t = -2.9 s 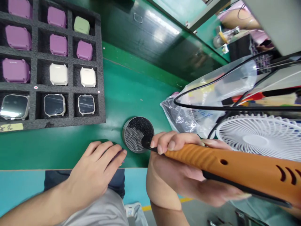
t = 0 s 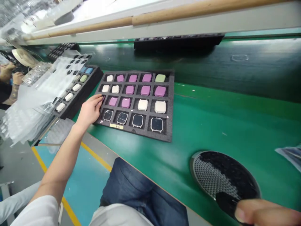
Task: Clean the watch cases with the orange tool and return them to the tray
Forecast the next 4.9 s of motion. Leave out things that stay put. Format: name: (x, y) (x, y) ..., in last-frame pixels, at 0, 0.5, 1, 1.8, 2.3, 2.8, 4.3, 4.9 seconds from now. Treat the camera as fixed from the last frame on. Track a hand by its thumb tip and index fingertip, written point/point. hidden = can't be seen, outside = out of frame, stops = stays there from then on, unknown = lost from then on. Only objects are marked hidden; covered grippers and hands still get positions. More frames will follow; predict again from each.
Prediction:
purple watch case: (113, 101) (112, 99) (129, 120) (178, 180) (186, 191) (187, 192) hidden (179, 182)
left hand: (101, 102)/(105, 100) (116, 100)/(111, 98) unknown

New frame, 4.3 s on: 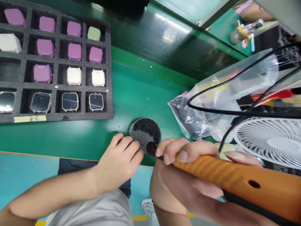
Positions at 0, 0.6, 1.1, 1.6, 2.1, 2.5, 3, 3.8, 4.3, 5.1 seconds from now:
orange electric screwdriver: (235, 180) (209, 173) (208, 184) (189, 178) (163, 173) (195, 179) (204, 165) (196, 178) (188, 171) (199, 187)
left hand: (138, 153)/(142, 151) (122, 159)/(125, 148) (127, 162)/(129, 152) (127, 160)/(128, 151) (126, 157)/(128, 152) (128, 162)/(127, 150) (120, 160)/(128, 152) (119, 155)/(128, 151) (120, 155)/(128, 151) (125, 152)/(127, 150)
right hand: (290, 225)/(232, 154) (273, 217)/(205, 155) (231, 191)/(185, 172) (190, 198)/(162, 172) (181, 174)/(148, 171) (195, 225)/(180, 155) (252, 195)/(195, 144) (207, 180)/(194, 162) (199, 178)/(191, 154) (207, 225)/(180, 191)

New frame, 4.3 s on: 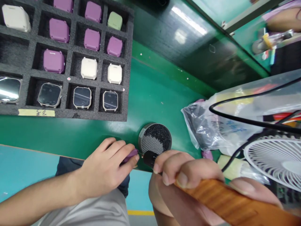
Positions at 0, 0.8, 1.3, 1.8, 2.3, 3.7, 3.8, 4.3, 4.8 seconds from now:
orange electric screwdriver: (228, 204) (223, 213) (223, 216) (224, 216) (219, 204) (257, 201) (250, 196) (245, 217) (224, 205)
left hand: (128, 160)/(137, 156) (135, 158)/(137, 157) (135, 159)/(135, 157) (136, 160)/(135, 156) (130, 161)/(137, 158) (133, 164)/(136, 153) stops
right hand: (241, 215)/(238, 186) outside/(200, 214) outside/(202, 219) outside/(200, 215) (231, 212)/(188, 190) unknown

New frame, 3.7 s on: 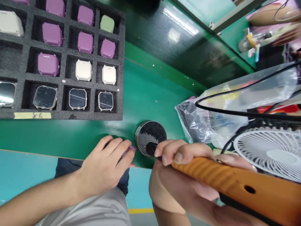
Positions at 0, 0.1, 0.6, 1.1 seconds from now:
orange electric screwdriver: (233, 182) (228, 179) (226, 199) (210, 191)
right hand: outside/(224, 160) (268, 220)/(216, 158) (238, 201)/(231, 183) (205, 199)/(173, 180)

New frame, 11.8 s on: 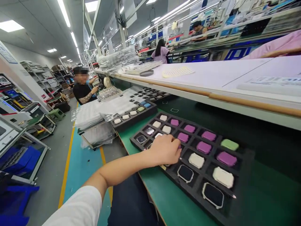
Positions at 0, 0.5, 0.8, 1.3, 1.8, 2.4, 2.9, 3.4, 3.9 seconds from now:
orange electric screwdriver: hidden hidden hidden hidden outside (224, 218) (223, 218) (218, 215) (217, 215)
purple watch case: (179, 148) (177, 147) (181, 162) outside stops
left hand: (185, 152)/(179, 146) (185, 150)/(182, 141) (195, 178)/(201, 167) unknown

